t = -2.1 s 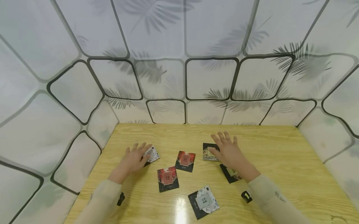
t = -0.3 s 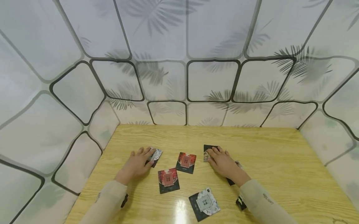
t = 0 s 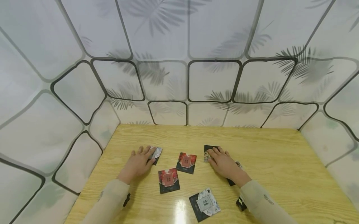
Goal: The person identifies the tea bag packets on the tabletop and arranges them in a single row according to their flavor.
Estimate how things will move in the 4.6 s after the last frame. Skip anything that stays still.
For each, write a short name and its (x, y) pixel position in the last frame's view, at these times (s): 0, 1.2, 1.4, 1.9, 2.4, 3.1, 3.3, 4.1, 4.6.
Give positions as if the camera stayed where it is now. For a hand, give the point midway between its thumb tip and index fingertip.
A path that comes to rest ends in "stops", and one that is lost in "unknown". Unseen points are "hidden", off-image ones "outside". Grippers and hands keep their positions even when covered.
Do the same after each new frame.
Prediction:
white and black tea packet: (153, 156) (158, 143) (158, 141) (158, 139) (159, 138) stops

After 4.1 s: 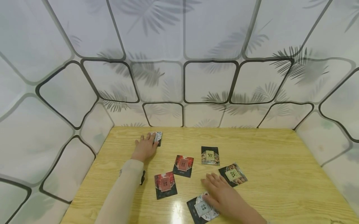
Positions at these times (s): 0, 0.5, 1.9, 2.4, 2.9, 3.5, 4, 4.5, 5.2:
white and black tea packet: (203, 208) (203, 208) (202, 186) (200, 176) (201, 167) (201, 160) (196, 158) (189, 153) (183, 148)
yellow and black tea packet: (210, 156) (210, 156) (210, 156) (210, 156) (210, 150) (211, 146) stops
right hand: (201, 187) (201, 200) (197, 185) (196, 175) (199, 168) (198, 161) (193, 158) (185, 154) (180, 148)

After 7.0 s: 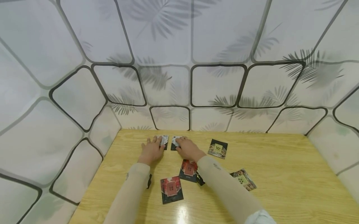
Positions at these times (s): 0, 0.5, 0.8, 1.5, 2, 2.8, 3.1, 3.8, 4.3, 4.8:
right hand: (175, 143) (175, 143) (175, 143) (179, 144) (200, 143) (220, 150) (218, 150) (218, 149) (217, 151) (216, 153)

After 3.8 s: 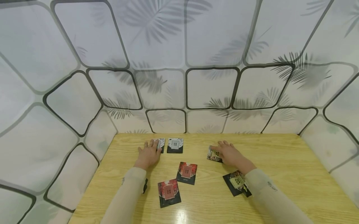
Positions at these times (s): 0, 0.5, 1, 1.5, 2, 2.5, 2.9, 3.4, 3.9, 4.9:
yellow and black tea packet: (217, 154) (216, 155) (215, 156) (211, 154) (204, 152) (199, 151) (198, 149) (195, 148) stops
right hand: (215, 150) (213, 152) (213, 155) (207, 152) (201, 150) (197, 148) (194, 147) (193, 146) stops

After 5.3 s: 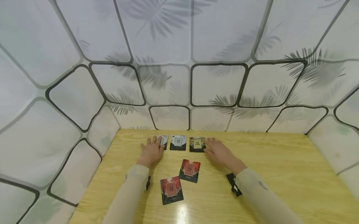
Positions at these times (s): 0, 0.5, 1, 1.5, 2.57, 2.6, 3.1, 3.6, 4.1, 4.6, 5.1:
yellow and black tea packet: (240, 182) (240, 182) (240, 182) (241, 182) (238, 175) (238, 175) (237, 170) (233, 165) (225, 157) (222, 153) (218, 149)
right hand: (204, 145) (221, 158) (234, 172) (237, 179) (233, 176) (233, 176) (233, 171) (229, 166) (221, 158) (218, 153) (214, 149)

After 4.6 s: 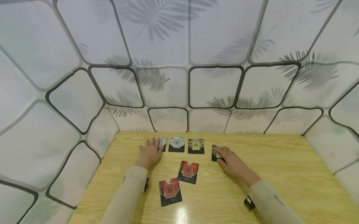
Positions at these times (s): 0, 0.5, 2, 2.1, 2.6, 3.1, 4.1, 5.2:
yellow and black tea packet: (220, 154) (216, 150) (213, 147) stops
red and black tea packet: (188, 172) (188, 172) (188, 172) (188, 172) (188, 172) (188, 172) (188, 172) (210, 169)
right hand: (216, 154) (213, 150) (209, 147) (209, 147) (209, 146) (205, 149) (186, 172) (208, 169)

